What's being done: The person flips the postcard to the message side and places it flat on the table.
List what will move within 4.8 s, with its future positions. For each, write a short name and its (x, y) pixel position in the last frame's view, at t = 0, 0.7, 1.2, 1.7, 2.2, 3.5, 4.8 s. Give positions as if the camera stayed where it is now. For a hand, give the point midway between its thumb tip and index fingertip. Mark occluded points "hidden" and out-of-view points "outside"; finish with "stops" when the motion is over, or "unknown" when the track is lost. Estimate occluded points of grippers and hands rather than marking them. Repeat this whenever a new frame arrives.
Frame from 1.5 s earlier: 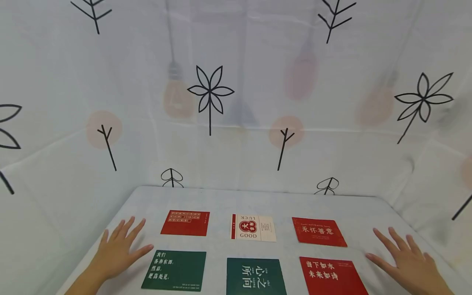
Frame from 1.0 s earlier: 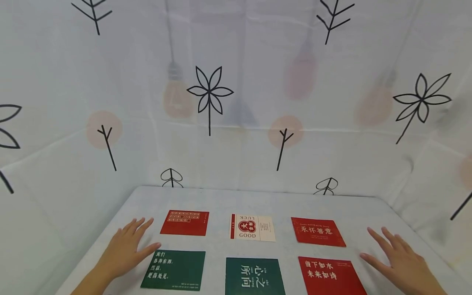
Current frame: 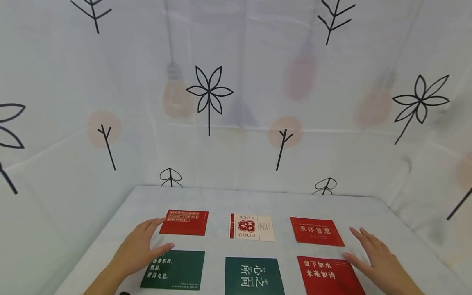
left hand: (175, 234) (184, 236) (190, 237) (196, 239) (204, 243) (219, 253) (234, 271)
right hand: (356, 244) (344, 245) (337, 246) (328, 246) (322, 247) (302, 251) (284, 266)

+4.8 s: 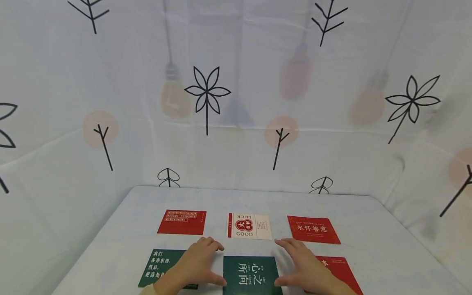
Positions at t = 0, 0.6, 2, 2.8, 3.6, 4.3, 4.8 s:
green postcard with large white characters and white back: (251, 276) (251, 276) (251, 274) (252, 268) (251, 260) stops
left hand: (232, 270) (232, 271) (232, 269) (231, 264) stops

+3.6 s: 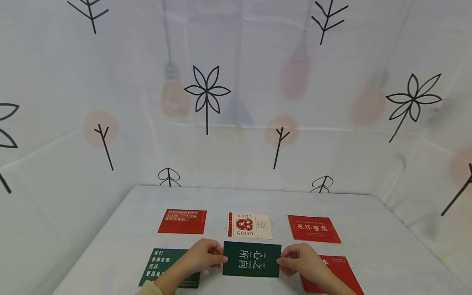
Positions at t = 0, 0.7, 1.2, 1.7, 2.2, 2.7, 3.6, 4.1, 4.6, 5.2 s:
green postcard with large white characters and white back: (251, 259) (251, 257) (252, 257) (252, 259) (252, 260) (252, 261) (253, 259) (252, 260) (252, 264) (252, 268)

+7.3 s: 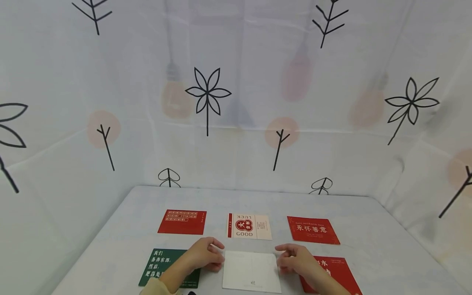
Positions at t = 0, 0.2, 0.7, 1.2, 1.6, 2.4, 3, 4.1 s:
left hand: (231, 256) (231, 253) (231, 249) (232, 244) (233, 242) (234, 237) (234, 233) (237, 227)
right hand: (282, 256) (282, 256) (281, 253) (281, 248) (281, 246) (281, 242) (279, 237) (276, 230)

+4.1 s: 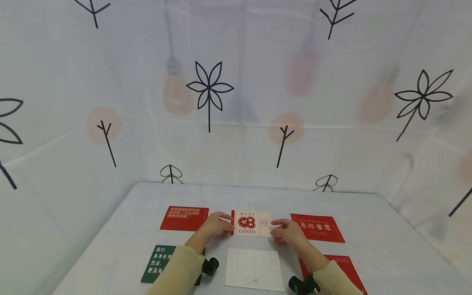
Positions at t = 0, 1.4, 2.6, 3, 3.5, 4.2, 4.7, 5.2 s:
left hand: (239, 225) (237, 220) (235, 218) (236, 218) (237, 215) stops
right hand: (279, 228) (283, 221) (281, 222) (283, 221) (283, 218) stops

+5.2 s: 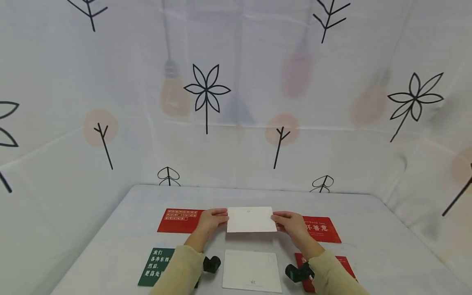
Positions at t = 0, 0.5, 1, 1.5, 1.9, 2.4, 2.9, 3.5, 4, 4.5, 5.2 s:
left hand: (234, 215) (234, 216) (235, 218) (234, 221) (234, 224) (235, 225) (234, 225) (236, 221) (244, 221) (254, 224) (267, 229)
right hand: (280, 216) (281, 216) (279, 220) (278, 223) (278, 225) (277, 226) (277, 226) (281, 224) (287, 224) (295, 227) (302, 229)

